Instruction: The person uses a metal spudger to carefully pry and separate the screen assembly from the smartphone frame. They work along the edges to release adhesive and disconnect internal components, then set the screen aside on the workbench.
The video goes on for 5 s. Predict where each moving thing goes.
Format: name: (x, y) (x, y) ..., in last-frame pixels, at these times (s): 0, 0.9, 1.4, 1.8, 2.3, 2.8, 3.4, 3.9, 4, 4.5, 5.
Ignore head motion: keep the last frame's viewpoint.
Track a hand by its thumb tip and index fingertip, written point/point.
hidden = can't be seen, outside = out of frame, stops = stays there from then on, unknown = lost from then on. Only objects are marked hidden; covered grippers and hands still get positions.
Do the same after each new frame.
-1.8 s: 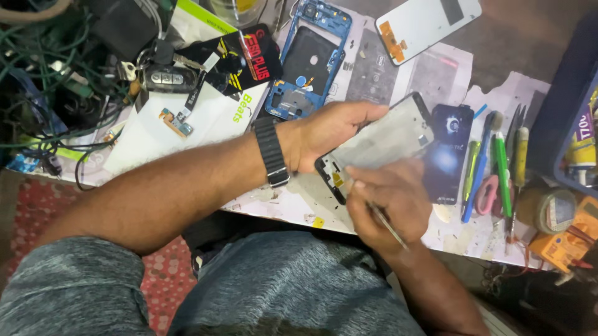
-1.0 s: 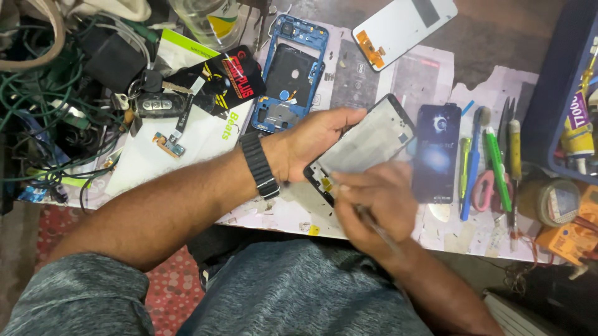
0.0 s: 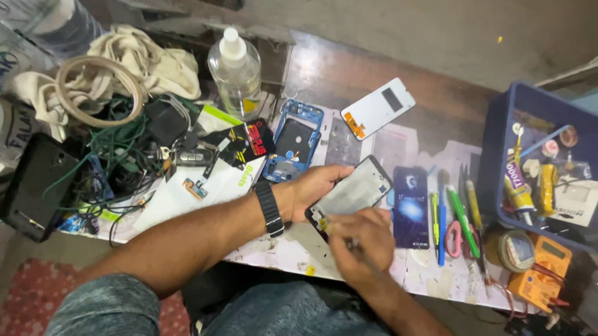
black phone frame with silver plate: (350, 197) (346, 196) (345, 196) (347, 199) (346, 193) (349, 195) (346, 195) (348, 190) (349, 182) (341, 164) (345, 164)
metal tweezers used for prying: (353, 246) (352, 238) (351, 238) (352, 238) (355, 232) (361, 227) (353, 238) (376, 267) (372, 269) (364, 259) (375, 253)
left hand: (351, 170)/(374, 190) (349, 169)/(371, 190) (348, 169)/(369, 188) (350, 173)/(368, 192) (345, 168)/(367, 186) (348, 169)/(372, 187) (347, 168)/(370, 188) (346, 162)/(374, 190) (344, 160)/(373, 184) (338, 160)/(360, 164) (343, 168)/(361, 170)
right hand: (332, 225)/(340, 227) (327, 226)/(333, 227) (326, 228)/(328, 224) (329, 224)/(334, 224) (333, 216)/(339, 218) (338, 217)/(344, 220) (339, 213)/(342, 215) (353, 253)/(362, 249) (352, 255)/(361, 250) (348, 243)/(357, 241) (354, 234)/(364, 233)

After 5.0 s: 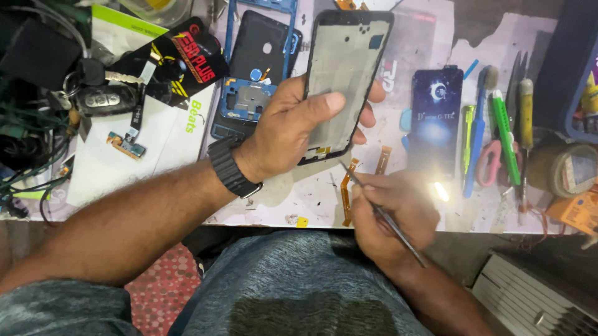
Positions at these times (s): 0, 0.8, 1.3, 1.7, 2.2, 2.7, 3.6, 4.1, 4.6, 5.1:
black phone frame with silver plate: (340, 86) (322, 80) (318, 78) (317, 78) stops
metal tweezers used for prying: (382, 214) (373, 192) (377, 185) (380, 185) (384, 183) (379, 184) (366, 193) (357, 193) (367, 193) (374, 188)
left hand: (337, 96)/(368, 92) (324, 107)/(356, 61) (324, 101)/(353, 59) (324, 102)/(353, 56) (323, 101)/(351, 57) (321, 101)/(349, 57) (319, 101)/(346, 62) (318, 102)/(347, 68) (318, 102)/(345, 64) (320, 102)/(346, 60)
right hand: (355, 185)/(368, 188) (353, 170)/(364, 171) (353, 167)/(366, 169) (358, 164)/(370, 166) (364, 162)/(372, 164) (357, 163)/(367, 165) (346, 171)/(356, 172) (347, 170)/(353, 173) (341, 169)/(353, 173) (349, 166)/(356, 171)

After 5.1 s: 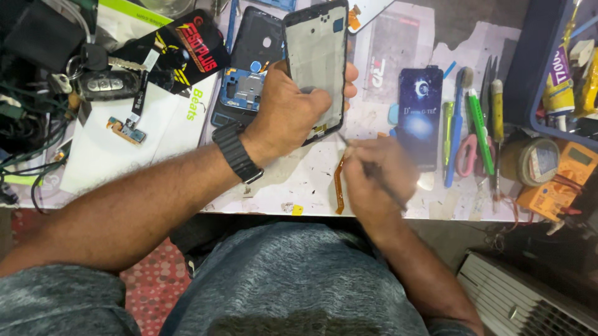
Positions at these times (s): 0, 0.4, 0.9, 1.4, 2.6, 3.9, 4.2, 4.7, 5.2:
metal tweezers used for prying: (372, 172) (377, 169) (360, 175) (360, 176) (361, 177) (365, 172) (352, 181) (361, 173) (361, 174)
right hand: (349, 153)/(356, 155) (348, 151)/(356, 155) (331, 158)/(338, 160) (337, 158)/(347, 161) (337, 157)/(346, 161) (341, 157)/(348, 160) stops

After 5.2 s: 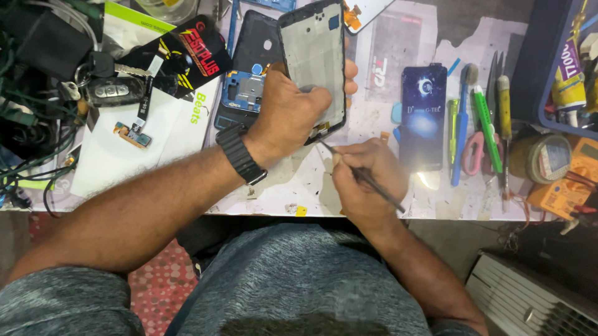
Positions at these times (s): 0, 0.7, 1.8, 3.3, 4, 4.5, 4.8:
black phone frame with silver plate: (314, 71) (312, 71) (317, 69) (313, 66) (305, 62) (312, 67) (313, 66)
metal tweezers used for prying: (363, 175) (365, 175) (367, 172) (328, 154) (321, 173) (317, 220) (349, 207)
left hand: (323, 91)/(347, 56) (324, 89)/(346, 49) (327, 87)/(350, 61) (314, 87)/(343, 60) (312, 79)/(342, 48) (309, 85)/(350, 38) (312, 88)/(350, 40)
right hand: (343, 158)/(352, 160) (340, 156)/(350, 158) (340, 156)/(352, 157) (316, 145)/(319, 139) (315, 170)/(329, 160) (305, 199)/(303, 187) (335, 195)/(328, 173)

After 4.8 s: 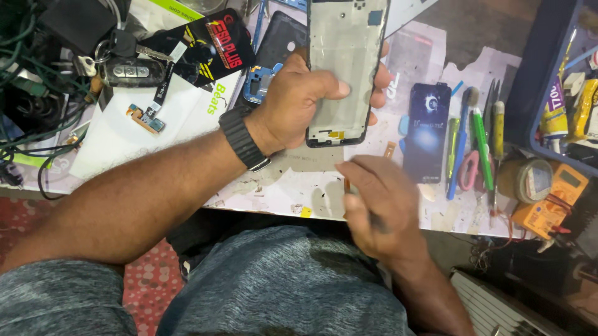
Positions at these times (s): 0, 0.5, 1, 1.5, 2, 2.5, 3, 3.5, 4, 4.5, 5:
metal tweezers used for prying: (367, 207) (392, 182) (392, 181) (394, 183) (383, 184) (390, 180) (389, 181) (388, 182) (389, 181) (388, 180) (390, 176)
left hand: (340, 89)/(380, 48) (345, 93)/(370, 78) (348, 97)/(374, 83) stops
right hand: (354, 195)/(348, 172) (376, 175)/(381, 168) (373, 171)/(385, 165) (374, 169)/(386, 163) (365, 171)/(378, 165) (371, 169)/(383, 163) (372, 169)/(384, 164) (370, 170)/(383, 165) (372, 168)/(384, 163) (371, 167)/(384, 162) (365, 162)/(378, 155)

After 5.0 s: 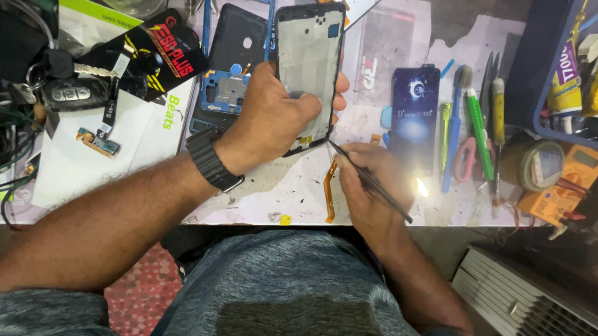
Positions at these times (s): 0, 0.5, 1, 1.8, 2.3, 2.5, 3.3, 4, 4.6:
metal tweezers used for prying: (370, 181) (373, 177) (375, 173) (376, 172) (376, 172) (372, 174) (377, 170) stops
right hand: (344, 166)/(356, 159) (339, 160)/(351, 155) (340, 157)/(352, 154) (341, 157)/(353, 153) (343, 154)/(354, 151) (338, 156)/(351, 154) (342, 154)/(353, 152) (338, 159)/(348, 156) (341, 155)/(352, 152)

